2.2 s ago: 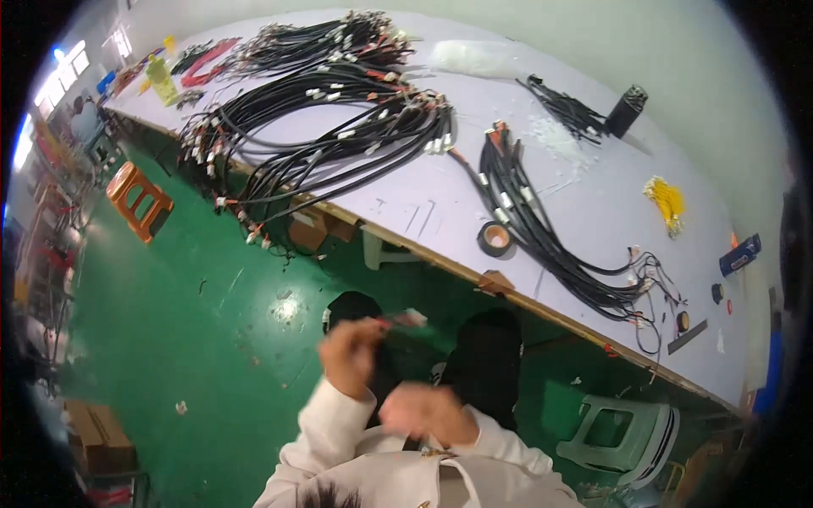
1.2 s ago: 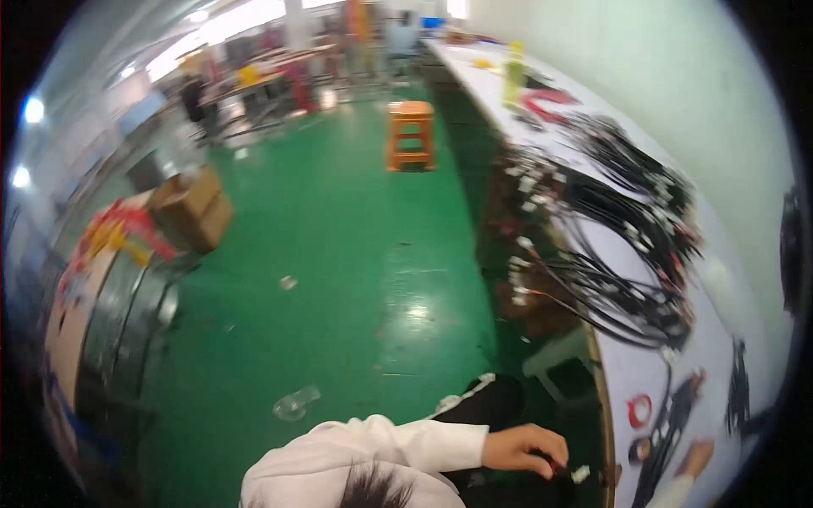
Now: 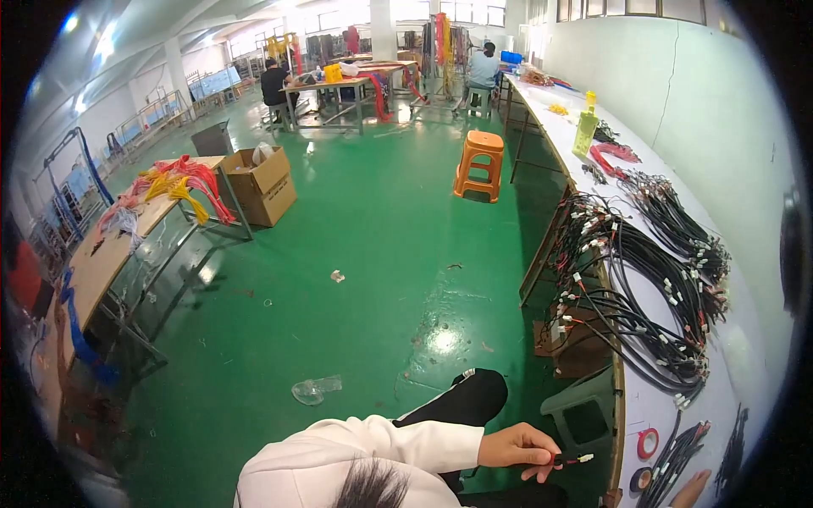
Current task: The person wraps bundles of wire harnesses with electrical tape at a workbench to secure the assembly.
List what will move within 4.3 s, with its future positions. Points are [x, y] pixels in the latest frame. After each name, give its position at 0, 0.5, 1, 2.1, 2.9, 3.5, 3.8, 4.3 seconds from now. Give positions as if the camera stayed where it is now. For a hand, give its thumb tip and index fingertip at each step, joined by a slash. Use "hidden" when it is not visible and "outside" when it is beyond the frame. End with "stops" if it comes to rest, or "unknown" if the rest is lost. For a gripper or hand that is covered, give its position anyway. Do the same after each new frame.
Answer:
black wire harness with white connectors: [567, 461] [580, 465] [595, 467] [587, 478] [571, 489] [579, 476] stops
left hand: [548, 456]/[559, 466] [562, 463]/[572, 472] [578, 467]/[587, 471] [574, 476]/[580, 474] [556, 481]/[564, 482] [563, 471]/[577, 470] stops

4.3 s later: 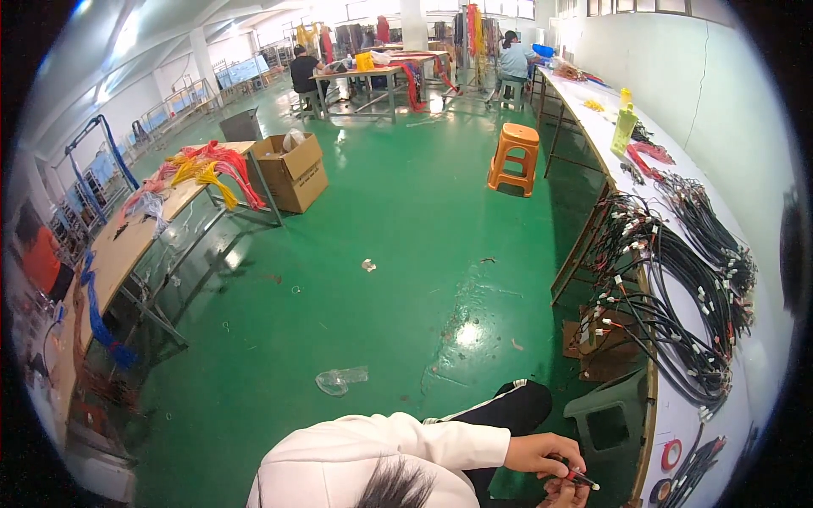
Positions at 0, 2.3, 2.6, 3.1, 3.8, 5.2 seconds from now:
black wire harness with white connectors: [581, 478] [585, 452] [586, 453] [583, 462] stops
left hand: [564, 472]/[581, 472] [572, 452]/[579, 451] [571, 454]/[578, 453] [570, 461]/[579, 460] stops

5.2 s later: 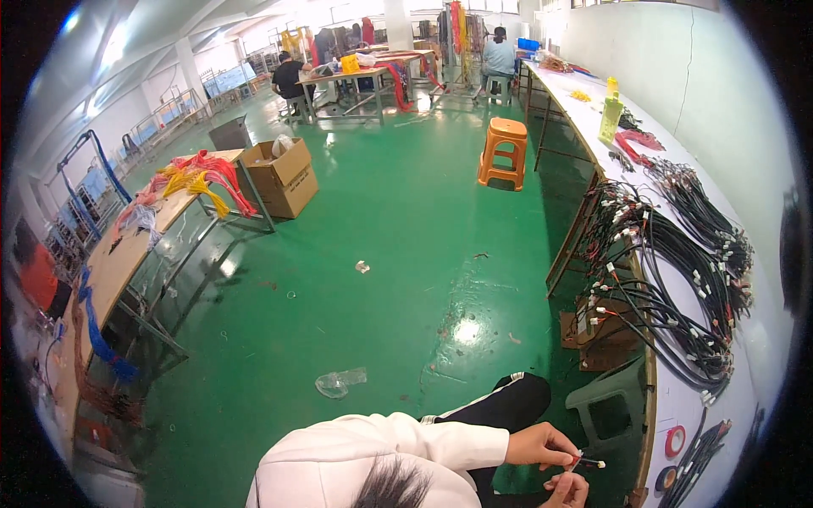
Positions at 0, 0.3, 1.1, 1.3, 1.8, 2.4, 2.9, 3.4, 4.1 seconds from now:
black wire harness with white connectors: [584, 461] [584, 461] [583, 459] [583, 464] [571, 465] [568, 470] [565, 477] [565, 483] outside
white zip tie: [575, 464] [575, 464] [573, 467] [572, 472] [562, 472] [560, 472] [561, 472] [565, 471] [553, 496]
left hand: [570, 460]/[578, 459] [571, 461]/[579, 459] [567, 461]/[576, 456] [568, 466]/[577, 461] [557, 464]/[565, 460] [553, 468]/[560, 464] [552, 474]/[560, 469] [552, 478]/[560, 474] [537, 500]/[539, 504]
right hand: [570, 475]/[566, 474] [570, 476]/[567, 475] [573, 474]/[569, 473] [571, 478]/[566, 480] [554, 481]/[557, 484] [551, 481]/[552, 486] [552, 482]/[553, 490] [563, 483]/[553, 495] [571, 483]/[559, 486]

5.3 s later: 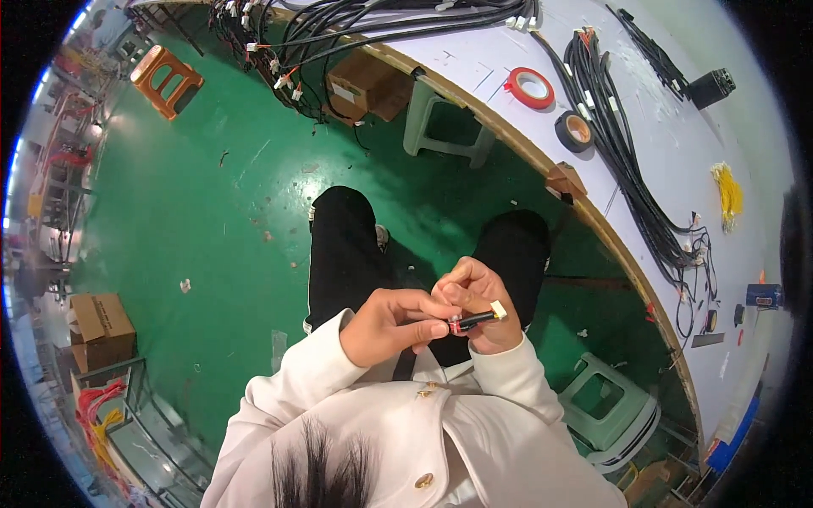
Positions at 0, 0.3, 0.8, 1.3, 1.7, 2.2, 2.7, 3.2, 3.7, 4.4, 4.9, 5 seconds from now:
black wire harness with white connectors: [469, 321] [466, 308] [466, 336] [466, 341] [406, 251] [368, 261] [447, 262] [434, 246] [435, 259] [420, 251] [420, 271] [419, 287]
white zip tie: [455, 319] [453, 306] [454, 328] [452, 333] [388, 227] hidden hidden hidden hidden hidden hidden hidden
left hand: [443, 330]/[454, 316] [448, 325]/[452, 300] [445, 340]/[452, 323] [447, 335]/[453, 324] [404, 258]/[375, 204] [215, 240]/[203, 229] [427, 278]/[439, 273] [416, 256]/[441, 252] [419, 263]/[430, 257] [403, 257]/[413, 270] [404, 276]/[417, 276] [402, 289]/[408, 281]
right hand: [452, 290]/[452, 289] [466, 276]/[457, 276] [485, 287]/[472, 291] [466, 286]/[461, 288] [403, 300]/[393, 273] [479, 285]/[476, 267] [471, 278]/[467, 249] [480, 264]/[474, 224] [460, 263]/[464, 254] [549, 217]/[525, 199] [447, 278]/[447, 263] [446, 296]/[451, 289]

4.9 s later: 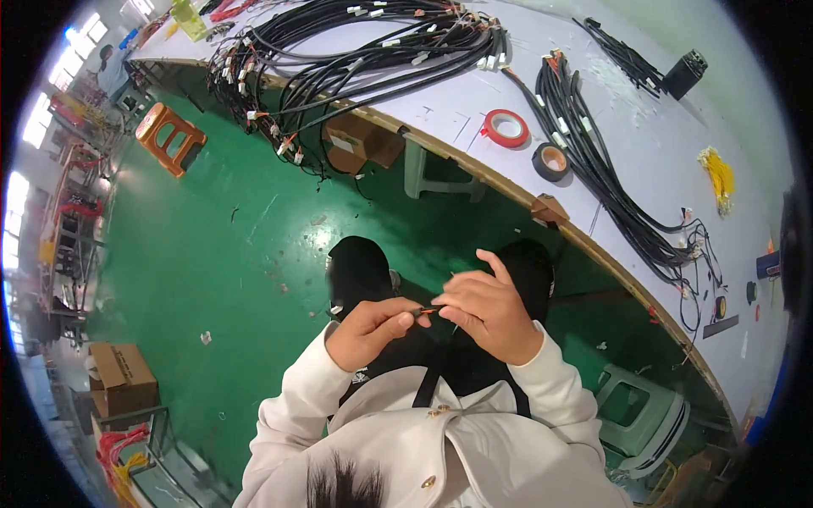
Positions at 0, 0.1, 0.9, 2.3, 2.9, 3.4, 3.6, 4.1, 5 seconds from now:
black wire harness with white connectors: [426, 310] [427, 324] [438, 363] [440, 388] [440, 386] [440, 333] [426, 299] [414, 290] [436, 301]
black tape roll: [551, 161] [551, 161] [551, 161] [551, 161] [551, 161] [551, 161] [544, 161] [541, 166] [490, 266]
left hand: [412, 316]/[424, 315] [412, 327]/[417, 320] [428, 371]/[424, 358] [433, 398]/[432, 385] [430, 396]/[429, 385] [430, 343]/[427, 350] [421, 307]/[420, 324] [407, 296]/[411, 318] [429, 306]/[428, 329]
right hand: [450, 314]/[449, 301] [451, 329]/[455, 323] [461, 362]/[464, 360] [458, 388]/[461, 385] [453, 392]/[457, 389] [501, 288]/[504, 270] [546, 174]/[551, 141] [543, 175]/[543, 141] [487, 324]/[475, 333]

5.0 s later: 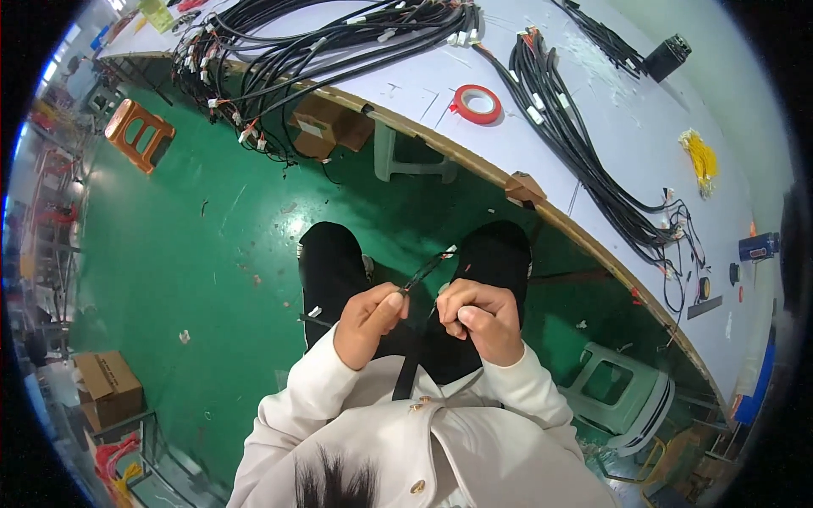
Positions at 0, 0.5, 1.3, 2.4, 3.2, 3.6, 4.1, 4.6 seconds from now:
black wire harness with white connectors: [406, 288] [429, 322] [430, 324] [426, 309] [429, 304] [433, 318] [426, 309] [430, 322]
black tape roll: [462, 250] [430, 307] [435, 313] [432, 284] [449, 298] [440, 295] [444, 327] [435, 302]
left hand: [399, 295]/[400, 318] [424, 324]/[422, 348] [422, 323]/[422, 350] [423, 321]/[422, 331] [420, 322]/[423, 311] [426, 318]/[425, 344] [410, 315]/[418, 309] [426, 331]/[427, 325]
right hand: [461, 311]/[450, 321] [441, 329]/[413, 290] [449, 358]/[429, 335] [452, 351]/[445, 333] [500, 297]/[438, 316] [453, 314]/[452, 277] [440, 351]/[434, 314] [494, 323]/[456, 329]

